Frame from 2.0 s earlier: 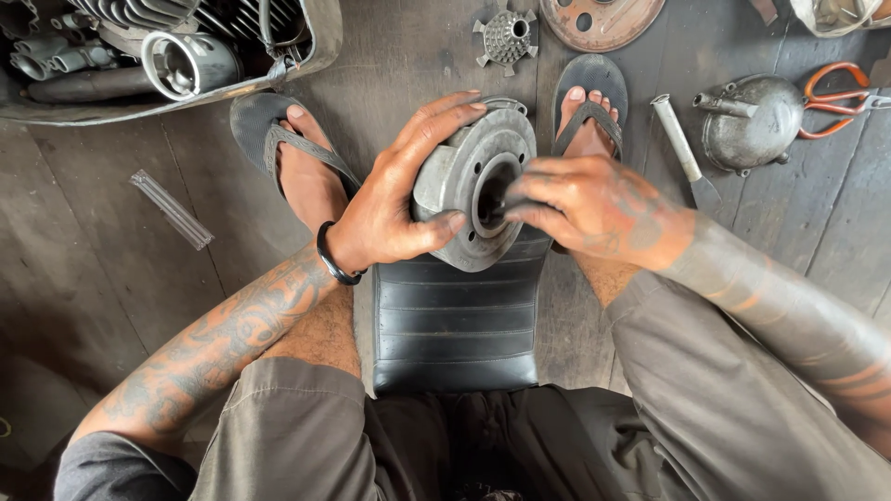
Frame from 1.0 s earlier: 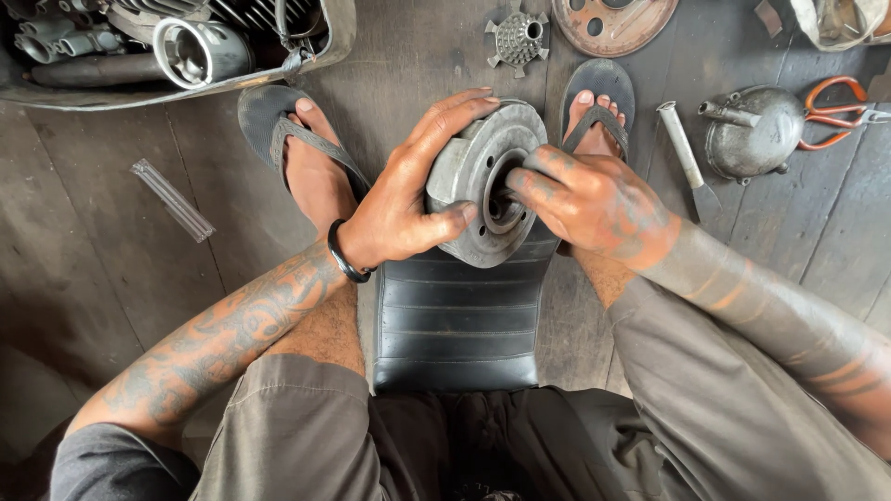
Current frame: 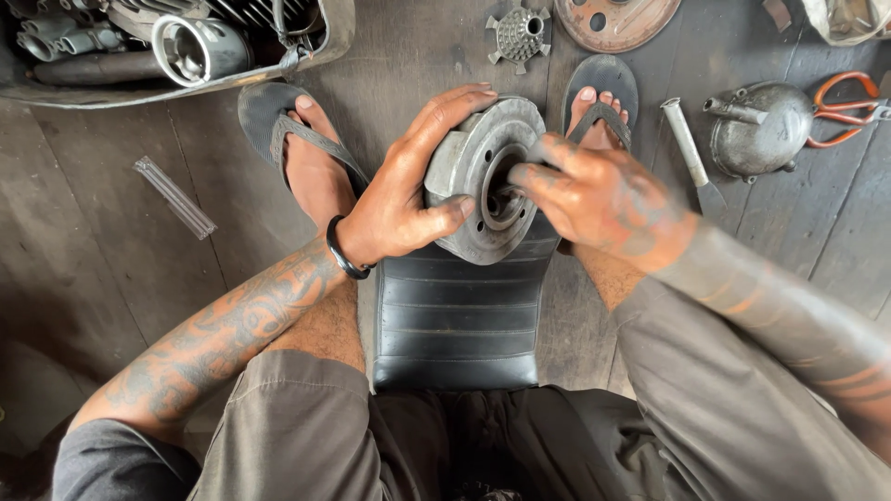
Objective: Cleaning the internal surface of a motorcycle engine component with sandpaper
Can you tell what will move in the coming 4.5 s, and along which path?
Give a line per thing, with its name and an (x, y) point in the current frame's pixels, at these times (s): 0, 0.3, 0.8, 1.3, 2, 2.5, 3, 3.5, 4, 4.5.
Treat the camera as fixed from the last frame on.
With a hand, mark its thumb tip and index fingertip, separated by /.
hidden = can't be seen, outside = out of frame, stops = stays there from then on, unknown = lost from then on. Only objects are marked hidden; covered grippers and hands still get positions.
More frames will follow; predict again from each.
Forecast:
folded piece of sandpaper: (505, 192) (512, 196) (507, 191) (520, 191) (512, 198) (508, 214) (509, 205) (514, 205) (508, 206) (505, 199)
left hand: (478, 203)/(489, 102) (482, 204)/(493, 105) (481, 199)/(492, 101) (491, 202)/(502, 104) (496, 213)/(511, 109) (484, 219)/(503, 112) (484, 219)/(499, 111) (483, 214)/(497, 110) (479, 212)/(492, 110) (487, 216)/(502, 112)
right hand: (524, 188)/(516, 174) (531, 198)/(521, 180) (534, 174)/(519, 176) (544, 199)/(522, 188) (550, 186)/(536, 187) (528, 218)/(517, 205) (527, 201)/(521, 191) (530, 211)/(524, 203) (536, 210)/(531, 215) (538, 183)/(532, 199)

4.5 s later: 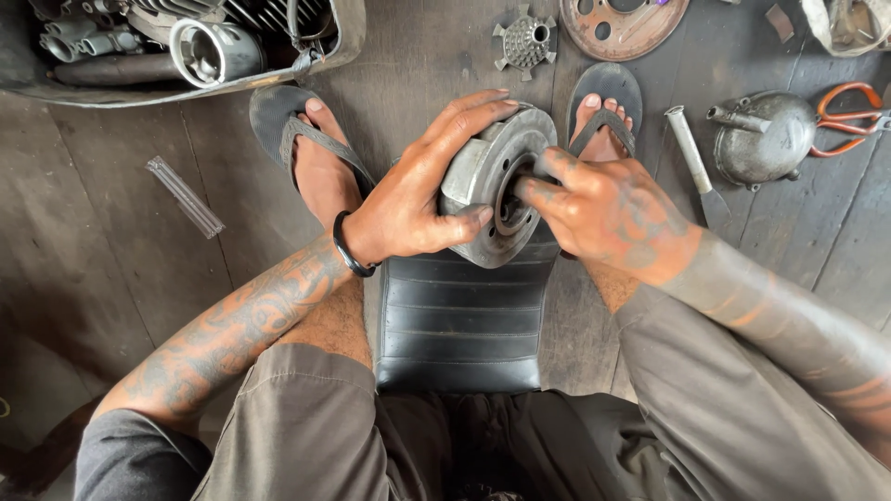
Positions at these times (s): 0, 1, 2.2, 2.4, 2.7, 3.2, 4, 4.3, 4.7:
left hand: (496, 212)/(512, 111) (486, 210)/(501, 110) (483, 210)/(497, 108) (482, 217)/(501, 111) (478, 215)/(495, 111) (477, 217)/(493, 111) (473, 212)/(487, 109) (478, 215)/(492, 110) (474, 211)/(484, 106)
right hand: (545, 183)/(539, 199) (551, 196)/(538, 200) (552, 182)/(537, 200) (554, 181)/(530, 189) (537, 205)/(516, 190) (540, 210)/(523, 203) (532, 198)/(522, 205) (515, 204)/(526, 193) (514, 193)/(530, 185)

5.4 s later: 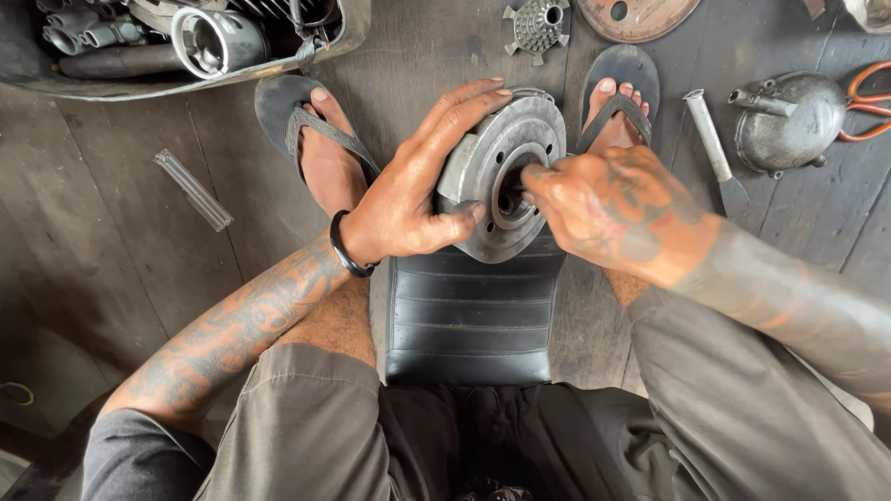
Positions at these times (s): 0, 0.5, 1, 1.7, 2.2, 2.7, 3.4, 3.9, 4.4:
round finned metal cylinder head: (501, 177) (499, 177) (501, 179) (501, 179) (502, 179) (500, 180) (501, 180) (502, 187) (463, 190)
folded piece of sandpaper: (518, 186) (522, 186) (519, 201) (516, 201) (515, 203) (521, 202) (523, 196) (530, 243) (694, 123)
left hand: (485, 212)/(504, 103) (487, 211)/(505, 100) (491, 214)/(507, 105) (491, 213)/(506, 104) (490, 213)/(507, 104) (488, 214)/(505, 106) (488, 215)/(507, 105) (474, 215)/(502, 111) (424, 184)/(431, 140)
right hand: (548, 202)/(545, 180) (581, 157)/(595, 149) (541, 200)/(563, 206) (535, 209)/(562, 218) (551, 202)/(575, 209) (531, 214)/(568, 225) (552, 197)/(576, 195) (540, 240)/(572, 246) (689, 108)/(680, 127)

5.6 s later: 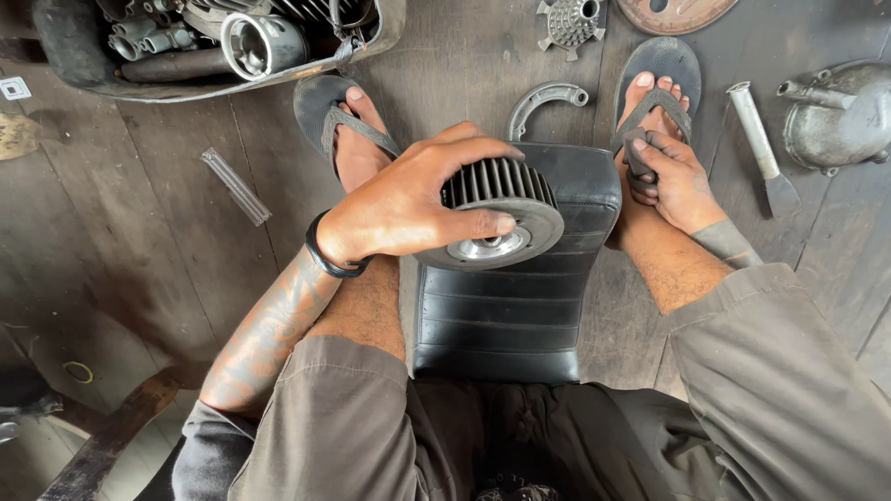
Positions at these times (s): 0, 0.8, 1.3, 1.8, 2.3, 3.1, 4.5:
round finned metal cylinder head: (491, 214) (488, 205) (482, 196) (506, 179) (511, 194) stops
folded piece of sandpaper: (640, 161) (638, 156) (637, 155) (662, 147) (557, 192) (543, 198) (546, 196)
left hand: (510, 223)/(522, 159) (501, 198)/(507, 155) (476, 157)/(482, 142) (478, 182)/(469, 142) (486, 231)/(477, 177) (504, 258)/(486, 123) (501, 243)/(494, 126)
right hand: (637, 140)/(630, 152) (638, 139)/(630, 152) (635, 137)/(634, 155) (661, 132)/(655, 157) (570, 200)/(599, 202) (556, 207)/(573, 196) (565, 201)/(582, 194)

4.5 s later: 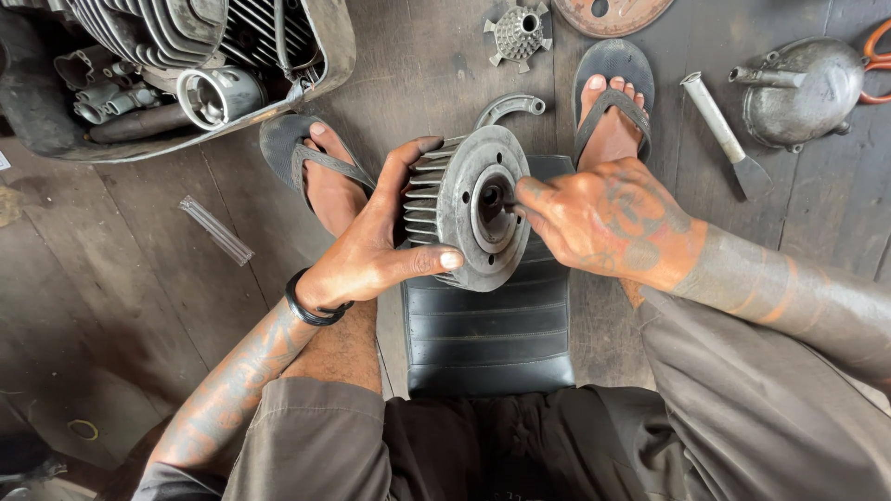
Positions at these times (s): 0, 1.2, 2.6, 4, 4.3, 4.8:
left hand: (458, 260)/(442, 145) (457, 262)/(441, 147) (467, 273)/(446, 154) (464, 280)/(445, 157) (464, 289)/(441, 164) (464, 289)/(441, 165)
right hand: (527, 209)/(542, 200) (509, 217)/(512, 188) (521, 215)/(525, 203) (525, 213)/(537, 215) (513, 223)/(524, 218) (517, 227)/(529, 225)

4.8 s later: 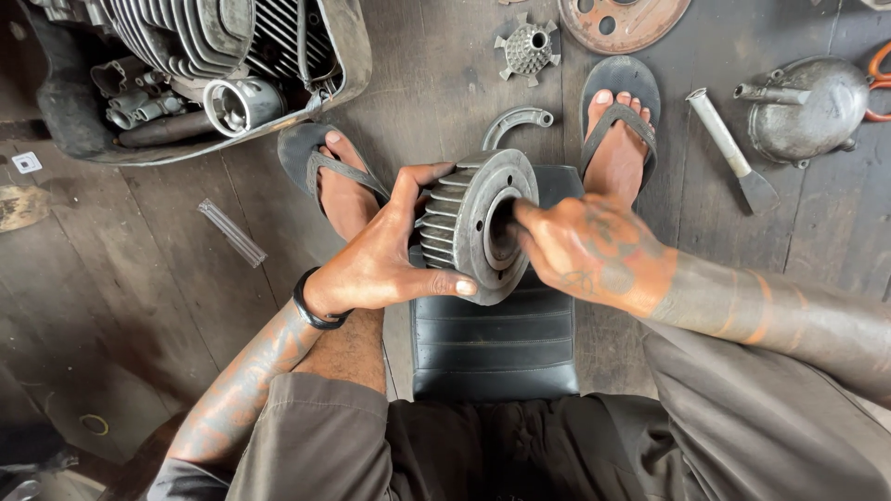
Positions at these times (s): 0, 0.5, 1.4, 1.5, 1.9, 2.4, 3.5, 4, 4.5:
round finned metal cylinder head: (480, 227) (478, 222) (478, 224) (477, 228) (472, 222) (479, 200) (479, 202) (477, 218) (471, 239)
folded piece of sandpaper: (510, 224) (509, 212) (503, 223) (498, 228) (544, 207) (501, 207) (492, 209) (519, 197) (656, 139)
left hand: (471, 290)/(451, 171) (467, 286)/(449, 169) (468, 285)/(450, 167) (469, 287)/(451, 167) (443, 254)/(451, 154) (467, 222)/(465, 122) (470, 216)/(456, 130) (470, 222)/(454, 147) (447, 256)/(467, 163)
right hand: (524, 233)/(536, 231) (519, 224)/(532, 212) (516, 230)/(524, 212) (511, 240)/(533, 239) (543, 215)/(583, 222) (518, 212)/(518, 199) (512, 206)/(514, 203) (535, 197)/(539, 206) (662, 150)/(689, 173)

